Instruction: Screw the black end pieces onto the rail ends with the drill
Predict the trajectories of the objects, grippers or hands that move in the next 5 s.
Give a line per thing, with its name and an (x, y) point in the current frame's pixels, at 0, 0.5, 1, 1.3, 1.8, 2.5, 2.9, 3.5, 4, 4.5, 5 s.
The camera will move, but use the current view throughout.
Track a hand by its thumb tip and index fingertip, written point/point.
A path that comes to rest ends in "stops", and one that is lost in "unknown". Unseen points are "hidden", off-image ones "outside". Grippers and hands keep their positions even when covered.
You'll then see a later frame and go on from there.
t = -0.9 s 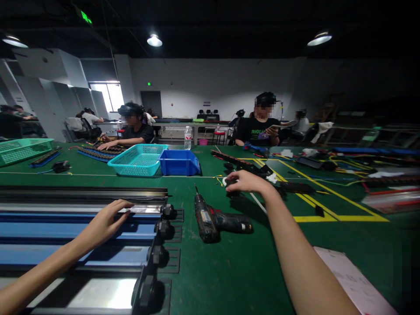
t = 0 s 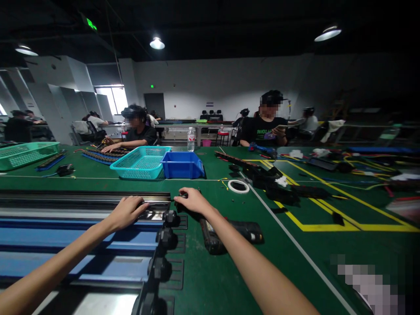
black cordless drill: (215, 236) (215, 236) (215, 236) (215, 236) (215, 236) (215, 236) (216, 236) (215, 187) (219, 193) (216, 185) (216, 184)
right hand: (176, 199)/(178, 193) (181, 208)/(176, 200) (177, 209)/(176, 194) (177, 209)/(177, 199) (175, 208)/(176, 198) (222, 208)/(217, 196) (226, 250)/(214, 221) (220, 190)/(211, 184) (225, 199)/(214, 197) (223, 199)/(212, 198) (221, 200)/(211, 199)

